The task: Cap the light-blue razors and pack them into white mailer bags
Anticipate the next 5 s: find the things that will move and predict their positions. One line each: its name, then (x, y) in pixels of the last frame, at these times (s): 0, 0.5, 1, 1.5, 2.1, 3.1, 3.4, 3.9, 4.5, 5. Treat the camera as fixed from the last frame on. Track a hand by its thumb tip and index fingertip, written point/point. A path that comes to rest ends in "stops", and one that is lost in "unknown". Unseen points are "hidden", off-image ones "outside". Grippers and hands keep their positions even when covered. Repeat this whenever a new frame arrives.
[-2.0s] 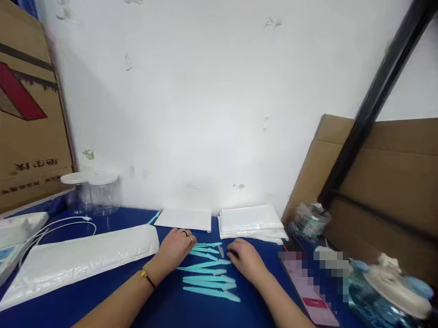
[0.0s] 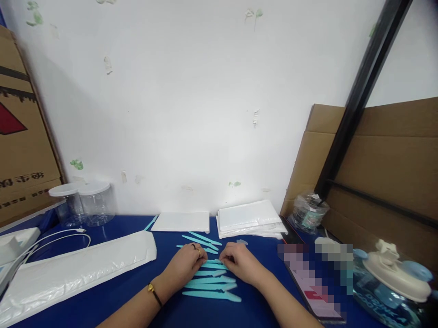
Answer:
light-blue razor: hidden (202, 250) (205, 255) (210, 260) (206, 263) hidden hidden hidden hidden hidden
light-blue razor: (201, 242) (201, 242) (201, 242) (201, 242) (202, 251) (209, 256) (208, 261) (208, 261) hidden hidden
light-blue razor: (205, 238) (205, 238) (205, 238) (205, 238) (205, 238) (205, 238) (207, 240) (210, 246) (212, 256) (207, 253)
left hand: (204, 258)/(205, 266) (191, 249)/(192, 252) (192, 256)/(194, 258) (196, 259)/(200, 262) (193, 249)/(194, 251) (198, 256)/(199, 256) (195, 248)/(201, 243) (204, 242)/(204, 249) (204, 250)/(207, 253) (186, 232)/(189, 222)
right hand: (227, 260)/(220, 265) (250, 247)/(248, 251) (235, 253)/(232, 256) (227, 259)/(223, 263) (242, 247)/(239, 250) (227, 257)/(224, 261) (245, 235)/(242, 239) (237, 246)/(231, 249) (228, 255)/(222, 260) (236, 245)/(232, 247)

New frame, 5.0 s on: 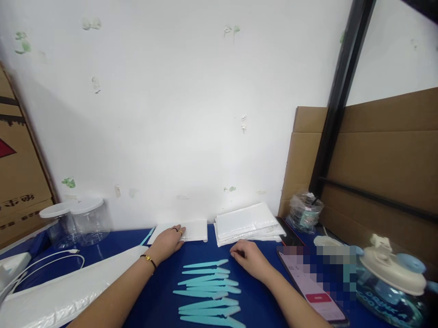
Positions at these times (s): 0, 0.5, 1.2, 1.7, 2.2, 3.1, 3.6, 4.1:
white bubble mailer: (79, 290) (87, 289) (101, 287) outside outside outside outside outside
bunch of light-blue razors: (209, 292) (203, 294) (199, 281) (238, 263) (237, 266) (183, 239) hidden hidden
right hand: (234, 252)/(230, 256) outside/(205, 271) (219, 290)/(211, 276) (223, 268)/(226, 271) (224, 266)/(225, 265) (176, 223)/(192, 222) unknown

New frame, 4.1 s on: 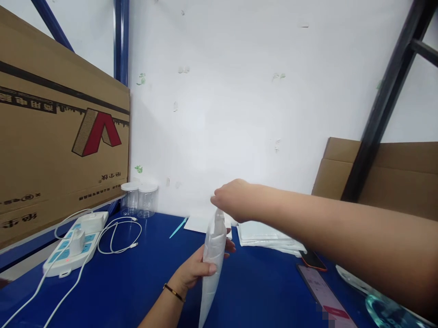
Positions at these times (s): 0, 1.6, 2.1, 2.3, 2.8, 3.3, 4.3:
white bubble mailer: (214, 262) (265, 221) (265, 222) (265, 222) (265, 221) (227, 215) (216, 205)
white bubble mailer: (198, 224) (210, 222) (215, 243) (226, 267) (229, 261) stops
stack of white mailers: (268, 237) (268, 237) (268, 237) (268, 237) (267, 233) (228, 226) (217, 217)
left hand: (217, 271)/(228, 233) (217, 239)/(217, 221) (225, 265)/(224, 238) (237, 287)/(233, 255) (246, 220)/(246, 224) (208, 219)/(206, 216) (208, 218)/(204, 204)
right hand: (223, 221)/(214, 210) (284, 221)/(293, 219) (284, 223)/(288, 231) unknown

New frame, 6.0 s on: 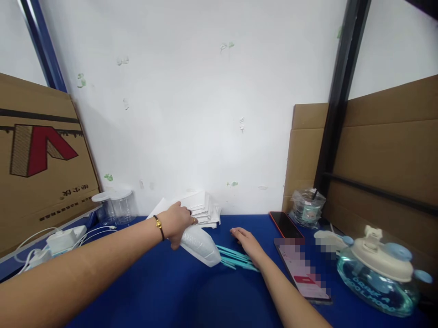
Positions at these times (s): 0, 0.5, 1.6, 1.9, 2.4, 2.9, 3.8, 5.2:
white bubble mailer: (188, 237) (154, 224) (127, 258) stops
bunch of light-blue razors: (236, 259) (236, 259) (236, 259) (236, 259) (236, 259) (236, 259) (227, 253) (211, 260)
left hand: (172, 251)/(195, 226) (138, 239)/(173, 215) (212, 283)/(221, 257) (211, 282)/(220, 254) (195, 257)/(197, 255) (193, 250)/(196, 252) (221, 259)/(227, 234) (210, 279)/(209, 243)
right hand: (233, 229)/(230, 233) (234, 230)/(231, 234) (242, 261)/(242, 248) (242, 256)/(240, 246) (240, 272)/(240, 261) (232, 257)/(228, 253) (238, 257)/(243, 233) (231, 231)/(226, 231)

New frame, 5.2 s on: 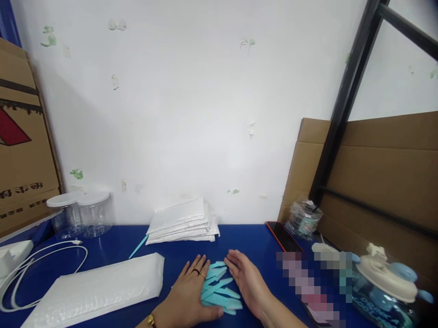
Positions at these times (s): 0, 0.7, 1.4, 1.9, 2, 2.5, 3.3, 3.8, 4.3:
light-blue razor: hidden hidden (211, 269) (205, 259) (204, 257) (206, 258) (206, 258) hidden hidden
left hand: (220, 315)/(211, 262) (196, 255)/(197, 260) (202, 267)/(202, 268) (199, 258)/(198, 258) (200, 260)/(199, 256) (202, 267)/(200, 268) (199, 264)/(196, 263) (209, 286)/(204, 283) (207, 284)/(204, 275)
right hand: (240, 249)/(231, 247) (233, 258)/(233, 259) (221, 265)/(222, 269) (229, 259)/(232, 261) (229, 261)/(231, 261) (227, 270)/(230, 269) (231, 268)/(234, 266) (226, 289)/(230, 282) (232, 291)/(235, 281)

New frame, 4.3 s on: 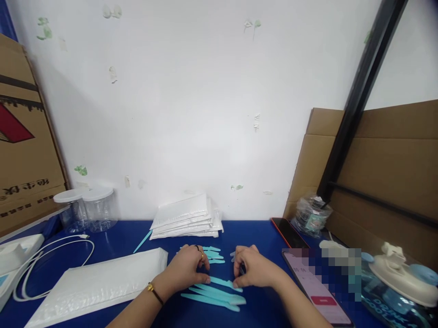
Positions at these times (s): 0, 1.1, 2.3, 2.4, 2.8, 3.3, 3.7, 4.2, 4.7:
bunch of light-blue razors: (216, 295) (216, 295) (216, 295) (216, 295) (216, 295) (216, 295) (216, 295) (209, 268) (208, 268)
light-blue razor: hidden hidden (211, 320) (211, 320) (211, 317) (218, 297) (214, 284) (212, 292) hidden
left hand: (210, 280)/(207, 271) (213, 294)/(212, 292) (208, 284)/(207, 285) (203, 276)/(202, 278) outside/(202, 321) (208, 299)/(209, 304) (205, 283)/(207, 289) (209, 271)/(211, 249) (205, 249)/(203, 241)
right hand: (235, 287)/(238, 278) (237, 296)/(237, 294) (242, 287)/(242, 286) (245, 279)/(245, 280) (247, 265)/(244, 270) (229, 306)/(225, 300) (246, 270)/(244, 274) (240, 248)/(234, 243) (238, 245)/(233, 240)

